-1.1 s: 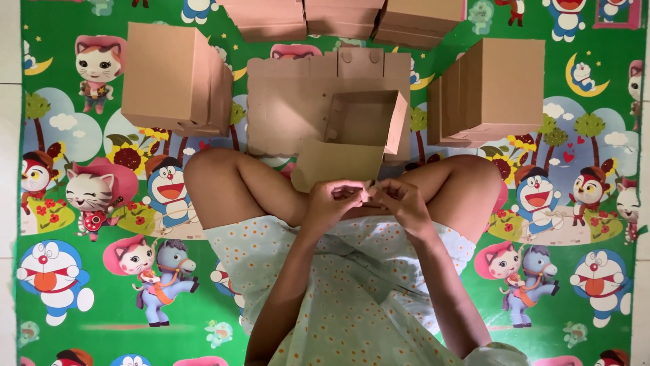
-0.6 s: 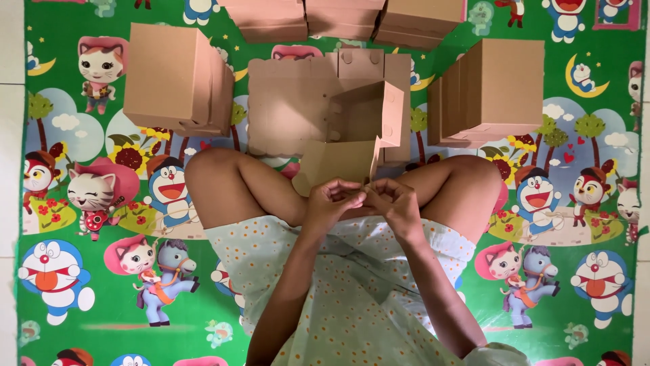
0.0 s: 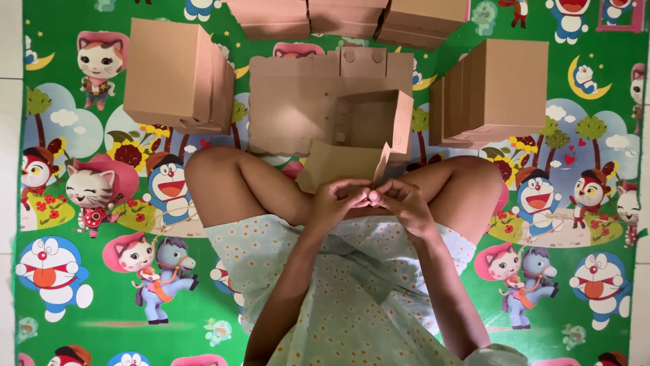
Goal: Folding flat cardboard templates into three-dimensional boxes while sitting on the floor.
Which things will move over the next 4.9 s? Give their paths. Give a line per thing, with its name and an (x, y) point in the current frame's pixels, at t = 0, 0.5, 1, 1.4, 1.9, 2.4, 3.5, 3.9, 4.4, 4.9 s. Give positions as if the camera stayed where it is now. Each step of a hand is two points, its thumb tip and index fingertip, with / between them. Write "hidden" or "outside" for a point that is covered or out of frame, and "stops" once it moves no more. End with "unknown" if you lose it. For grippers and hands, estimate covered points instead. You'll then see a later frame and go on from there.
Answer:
small brown cardboard box with scalloped lid: (364, 137) (365, 139) (383, 149) (387, 158) (338, 124) (366, 128) (322, 134) stops
left hand: (364, 193)/(365, 181) (366, 184)/(361, 179) (339, 179)/(337, 176) (329, 170)/(334, 163) (306, 130)/(250, 137) (318, 128)/(311, 108) (354, 161)/(342, 161) (358, 162)/(343, 151) (351, 169)/(341, 163) (348, 172)/(340, 169)
right hand: (370, 197)/(371, 196) (388, 191)/(384, 179) (409, 160)/(395, 118) (408, 161)/(397, 140) (343, 176)/(345, 175) (404, 116)/(423, 93) (366, 146)/(362, 142) (359, 150)/(359, 146) (357, 169)/(352, 164) (355, 169)/(351, 167)

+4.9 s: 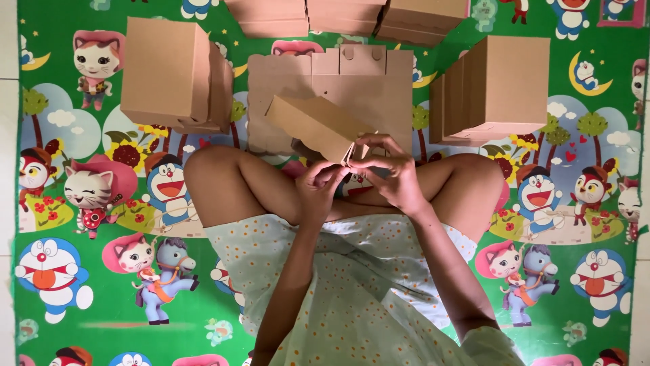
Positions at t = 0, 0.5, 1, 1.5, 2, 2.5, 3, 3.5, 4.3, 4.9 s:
small brown cardboard box with scalloped lid: (323, 132) (322, 126) (324, 123) (345, 114) (345, 127) (346, 121) (348, 122) (347, 126) (346, 135) (344, 136)
left hand: (348, 170)/(340, 167) (340, 151)/(344, 153) (350, 142)/(349, 148) (306, 143)/(295, 128) (313, 151)/(302, 138) (311, 119)/(305, 122) (308, 128)/(303, 125) (321, 127)/(289, 89) (327, 142)/(320, 108) (314, 154)/(314, 121)
right hand: (356, 168)/(352, 166) (347, 161)/(350, 151) (347, 166)/(355, 136) (371, 132)/(389, 97) (384, 130)/(385, 106) (375, 130)/(381, 123) (367, 127)/(378, 132) (375, 129)/(402, 96) (385, 167)/(373, 122) (366, 159)/(367, 139)

